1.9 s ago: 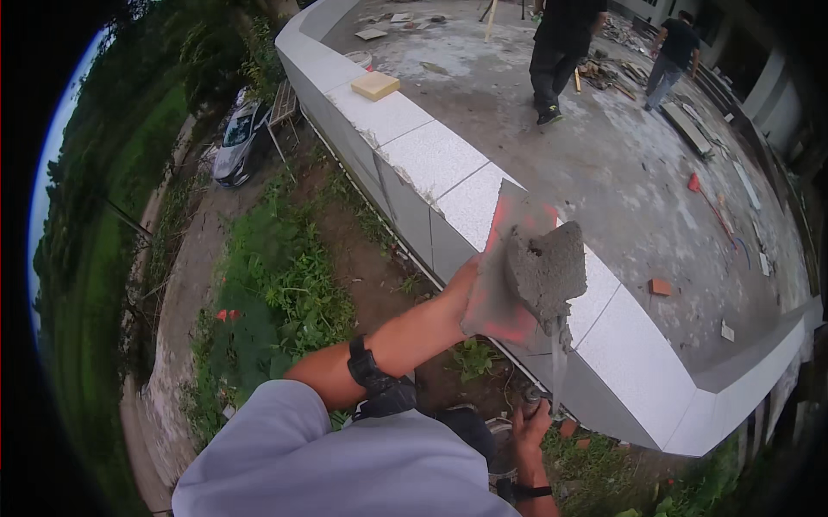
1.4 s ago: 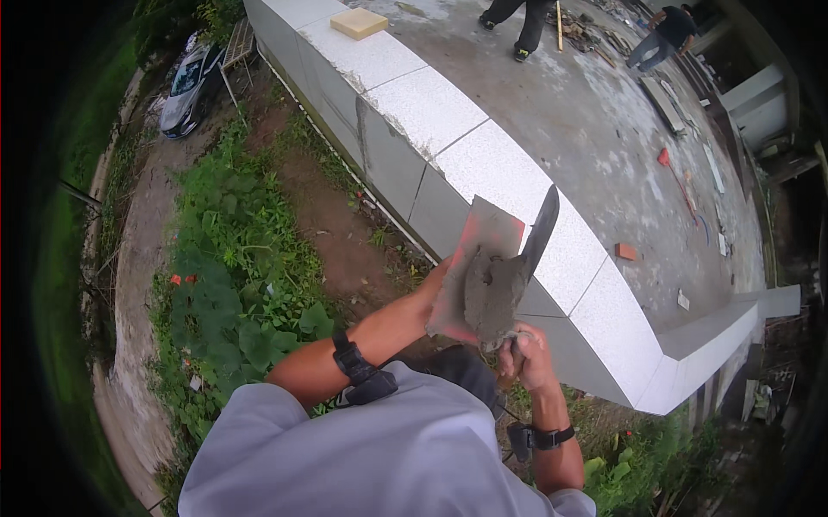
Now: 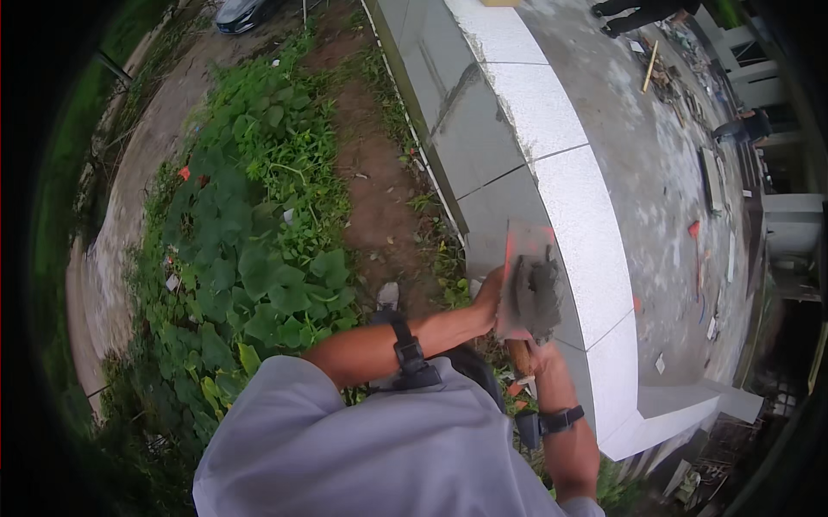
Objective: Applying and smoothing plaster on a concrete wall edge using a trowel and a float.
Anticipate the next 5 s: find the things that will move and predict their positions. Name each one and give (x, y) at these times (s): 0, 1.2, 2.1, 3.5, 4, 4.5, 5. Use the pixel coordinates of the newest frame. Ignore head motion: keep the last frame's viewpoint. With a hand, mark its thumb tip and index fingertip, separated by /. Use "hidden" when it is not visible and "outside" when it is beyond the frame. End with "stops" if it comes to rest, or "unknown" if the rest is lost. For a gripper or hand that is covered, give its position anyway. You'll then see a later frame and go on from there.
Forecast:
metal trowel with wooden handle: (523, 352) (473, 238) (527, 263) (501, 232) (507, 315) (497, 338) (502, 331)
plastering float with yellow handle: (528, 280) (533, 306) (575, 264) (596, 308) (607, 273) (561, 295) (559, 289)
left hand: (515, 263)/(535, 271) (464, 280)/(465, 274) (492, 314)/(486, 300) (461, 292)/(452, 283) (449, 342)/(441, 335) (444, 354)/(438, 346) (446, 354)/(438, 345)
right hand: (533, 285)/(522, 271) (532, 312)/(517, 298) (567, 279)/(557, 276) (588, 327)/(607, 305) (606, 303)/(608, 295) (554, 329)/(564, 310) (549, 320)/(570, 301)

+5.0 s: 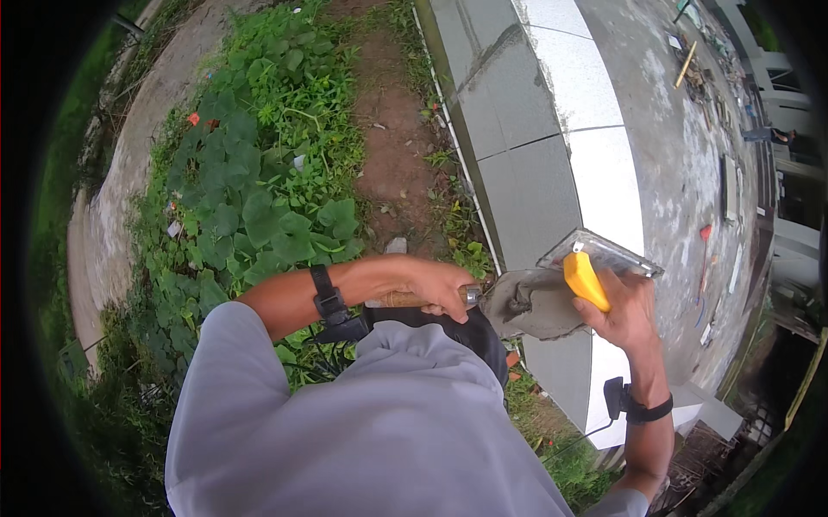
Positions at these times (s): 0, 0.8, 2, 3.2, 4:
metal trowel with wooden handle: (524, 304) (422, 118) (515, 119) (475, 94) (435, 80)
plastering float with yellow handle: (591, 269) (600, 242) (573, 195) (499, 142) (531, 154)
left hand: (463, 322)/(455, 311) (403, 191)/(395, 185) (459, 94)/(464, 106) (454, 44)/(455, 53) (418, 45)/(421, 41)
right hand: (578, 300)/(600, 283) (576, 255)/(581, 241) (565, 185)/(557, 194) (492, 119)/(487, 138) (526, 145)/(521, 149)

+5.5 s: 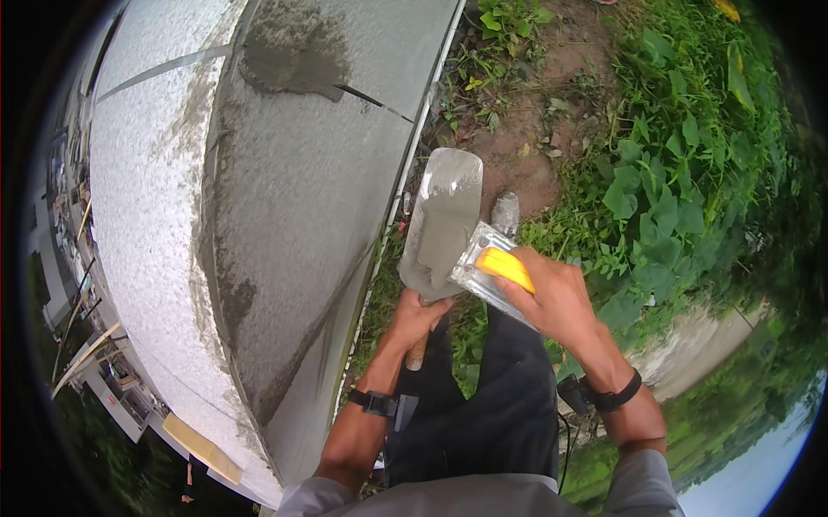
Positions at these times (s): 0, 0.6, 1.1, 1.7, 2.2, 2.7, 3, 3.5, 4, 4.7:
metal trowel with wooden handle: (440, 233) (423, 237) (438, 277) (447, 273) (442, 275) (443, 277) (436, 286) (444, 283) (447, 271) (447, 273)
plastering float with yellow handle: (501, 270) (499, 239) (403, 176) (424, 165) (388, 163) (447, 181) (392, 167) (403, 207) (425, 150) (593, 210)
left hand: (451, 301)/(447, 292) (437, 299)/(431, 295) (444, 315)/(438, 314) (450, 319)/(443, 317) (447, 322)/(440, 321) (445, 326)/(438, 325) stops
right hand: (503, 284)/(514, 259) (517, 198)/(499, 204) (413, 131)/(412, 151) (438, 129)/(423, 143) (411, 84)/(383, 119) (464, 130)/(450, 142) (418, 127)/(407, 140) (418, 155)/(412, 173) (428, 117)/(415, 135) (593, 174)/(605, 169)

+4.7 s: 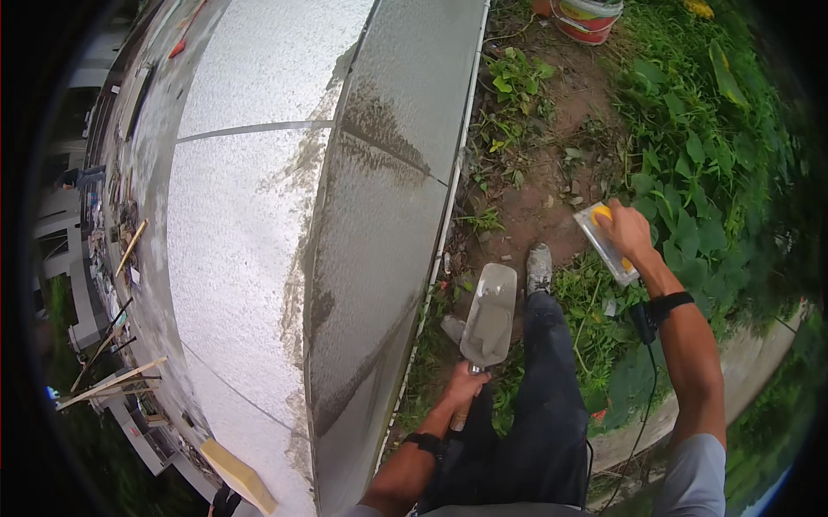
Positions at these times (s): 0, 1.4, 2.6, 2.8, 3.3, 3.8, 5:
metal trowel with wooden handle: (488, 321) (478, 310) (491, 339) (495, 325) (499, 330) (500, 323) (492, 311)
plastering float with yellow handle: (608, 240) (527, 251) (446, 217) (459, 232) (456, 223) (466, 230) (556, 268)
left hand: (490, 374)/(484, 374) (479, 361)/(473, 360) (496, 357)/(495, 353) (499, 354)/(499, 349) (503, 345)/(505, 336) (504, 347)/(505, 343) (491, 363)/(485, 358)
right hand: (602, 208)/(613, 202) (525, 222)/(522, 224) (450, 196)/(448, 202) (456, 206)/(456, 210) (455, 198)/(455, 207) (466, 205)/(466, 214) (550, 265)/(546, 260)

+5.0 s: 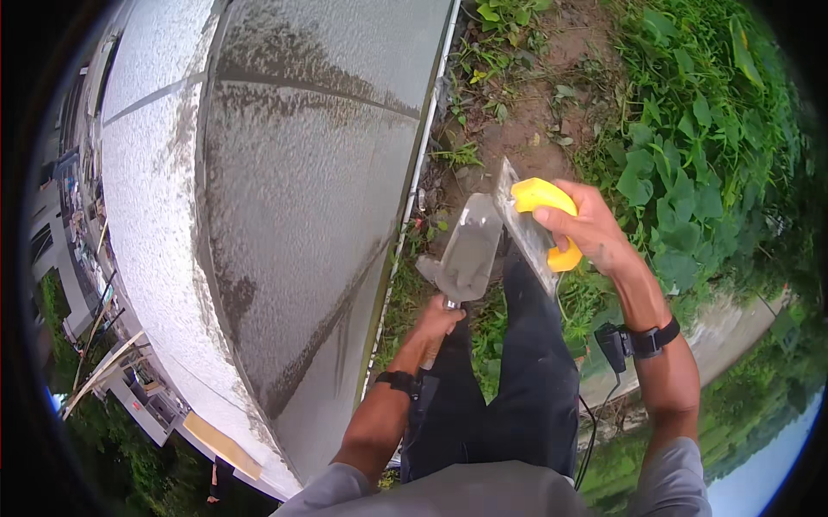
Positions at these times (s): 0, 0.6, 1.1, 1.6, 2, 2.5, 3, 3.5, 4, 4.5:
metal trowel with wooden handle: (467, 256) (461, 254) (447, 246) (469, 265) (472, 263) (471, 277) (468, 267) (466, 252) (445, 279) (463, 289)
plastering float with yellow handle: (537, 225) (502, 277) (514, 222) (406, 133) (415, 155) (393, 190) (514, 253) (492, 301) (456, 254) (388, 211)
left hand: (464, 312)/(459, 307) (458, 312)/(457, 310) (448, 303)/(445, 301) (467, 316)/(466, 311) (470, 311)/(466, 307) (470, 318)/(470, 313) (468, 317)/(462, 315) (466, 307)/(464, 301) (454, 309)/(448, 307) (469, 331)/(466, 328)
right hand: (530, 221)/(525, 213) (502, 289)/(518, 271) (523, 238)/(524, 220) (413, 148)/(415, 139) (418, 169)/(420, 159) (402, 198)/(402, 190) (514, 257)/(520, 235) (490, 298)/(504, 279) (470, 270)/(470, 253) (396, 220)/(397, 212)

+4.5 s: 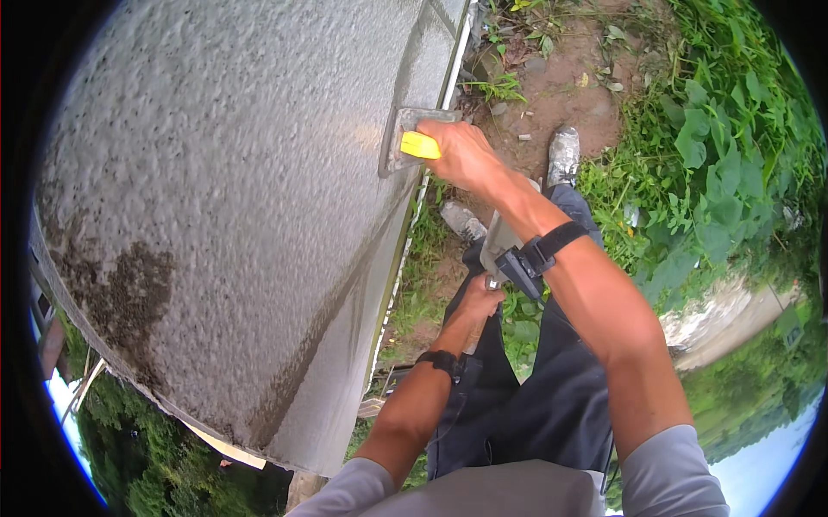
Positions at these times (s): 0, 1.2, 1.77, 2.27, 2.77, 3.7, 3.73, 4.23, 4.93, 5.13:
metal trowel with wooden handle: (499, 243) (520, 224) (510, 256) (507, 247) (511, 250) (542, 170) (547, 164) (634, 83) (604, 54) (653, 55)
plastering float with yellow handle: (418, 142) (430, 204) (457, 173) (439, 125) (390, 291) (652, 161) (653, 151) (708, 96) (776, 76) hidden
left hand: (505, 293)/(502, 288) (506, 290)/(505, 278) (507, 295)/(508, 287) (506, 299)/(507, 292) (492, 313)/(488, 302) (529, 258)/(522, 253) (536, 254)/(530, 249) (638, 181)/(630, 177) (614, 160)/(610, 156) (655, 196)/(652, 184)
right hand: (429, 154)/(429, 144) (440, 215)/(434, 204) (446, 167)/(467, 148) (437, 75)/(437, 88) (387, 260)/(393, 266) (658, 165)/(658, 135) (660, 153)/(658, 127) (714, 93)/(707, 79) (790, 122)/(767, 91) unknown

